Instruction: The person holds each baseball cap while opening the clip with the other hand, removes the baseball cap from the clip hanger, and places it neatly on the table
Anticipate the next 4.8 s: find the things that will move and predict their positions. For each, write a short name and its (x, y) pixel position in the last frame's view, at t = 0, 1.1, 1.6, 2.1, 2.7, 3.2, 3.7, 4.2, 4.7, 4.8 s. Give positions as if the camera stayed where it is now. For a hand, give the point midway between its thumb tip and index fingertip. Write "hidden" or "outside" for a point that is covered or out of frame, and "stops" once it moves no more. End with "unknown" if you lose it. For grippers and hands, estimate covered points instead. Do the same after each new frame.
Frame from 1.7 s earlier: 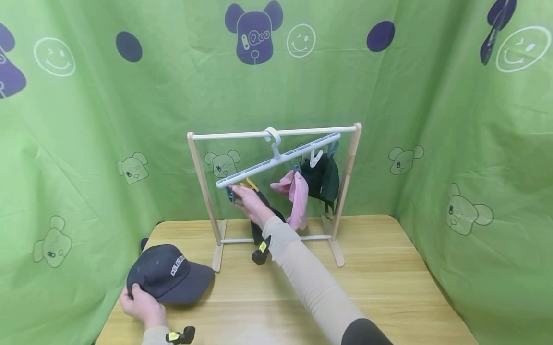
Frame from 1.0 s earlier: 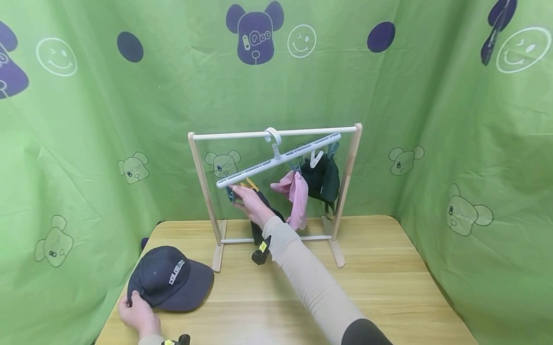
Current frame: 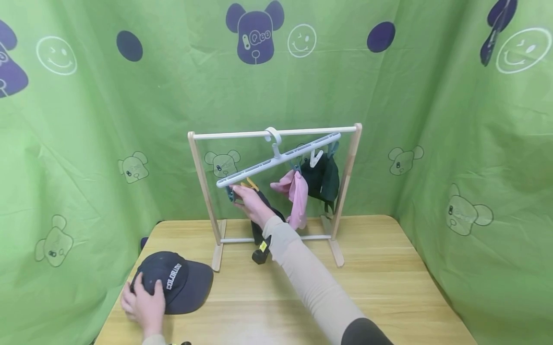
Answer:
left hand: (165, 275) (178, 276) (177, 276) (179, 272) (184, 262) (191, 255) (197, 249) (200, 246) (205, 240) (206, 239)

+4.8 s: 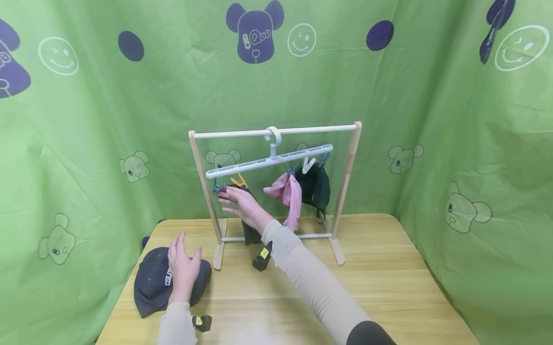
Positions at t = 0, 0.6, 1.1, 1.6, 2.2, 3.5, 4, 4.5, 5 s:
dark Colorado baseball cap: (251, 227) (251, 227) (251, 227) (251, 227) (251, 227) (240, 206) (240, 209) (240, 210) (238, 214)
left hand: (207, 238) (212, 233) (217, 230) (222, 223) (230, 214) (243, 208) stops
right hand: (238, 189) (238, 192) (244, 191) (253, 186) (259, 178) (254, 167) (251, 166) (245, 167) (244, 170)

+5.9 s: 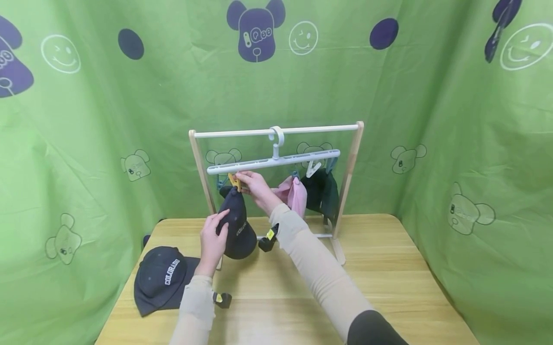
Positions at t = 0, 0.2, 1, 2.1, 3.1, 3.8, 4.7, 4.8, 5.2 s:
dark Colorado baseball cap: (237, 225) (237, 226) (237, 229) (240, 232) (241, 235) stops
left hand: (243, 215) (243, 216) (241, 217) (244, 218) (245, 223) (245, 225) stops

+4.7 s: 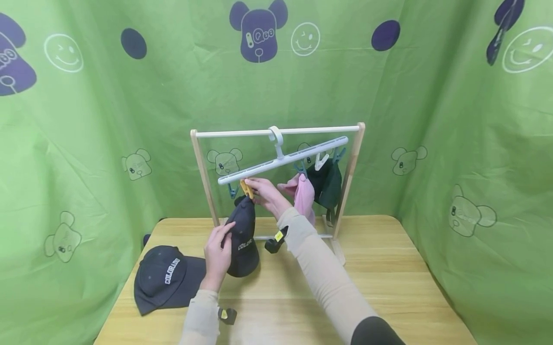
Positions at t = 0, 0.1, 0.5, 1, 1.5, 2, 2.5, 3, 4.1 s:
dark Colorado baseball cap: (242, 239) (242, 239) (242, 239) (242, 240) (242, 241) (241, 243) (240, 244) (236, 254) (226, 257)
left hand: (246, 227) (247, 228) (247, 229) (247, 231) (246, 232) (245, 234) (244, 235) (241, 236) (227, 241)

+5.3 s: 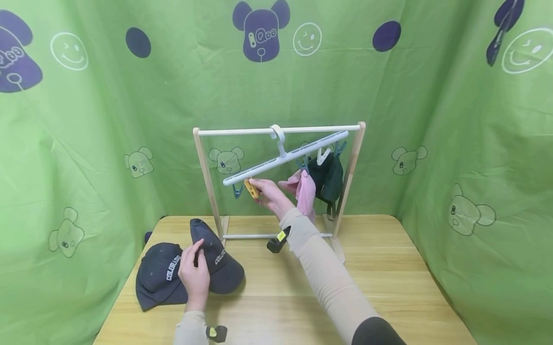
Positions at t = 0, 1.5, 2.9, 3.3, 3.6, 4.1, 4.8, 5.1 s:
dark Colorado baseball cap: (215, 258) (208, 266) (206, 272) stops
left hand: (217, 243) (206, 255) (199, 270) (198, 272) (196, 274) (198, 278) stops

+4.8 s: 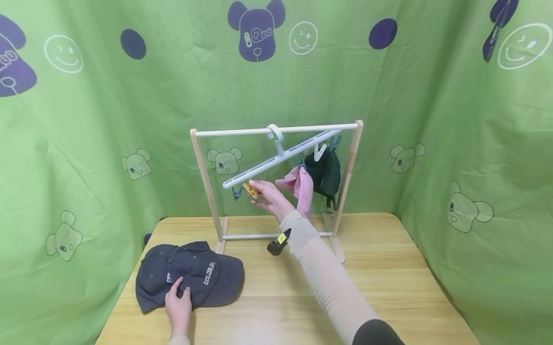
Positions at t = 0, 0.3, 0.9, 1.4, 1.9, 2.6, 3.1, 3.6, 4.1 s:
left hand: (198, 282) (198, 282) (194, 279) (191, 276) (195, 270) (204, 262) (210, 253) (218, 245) (223, 241)

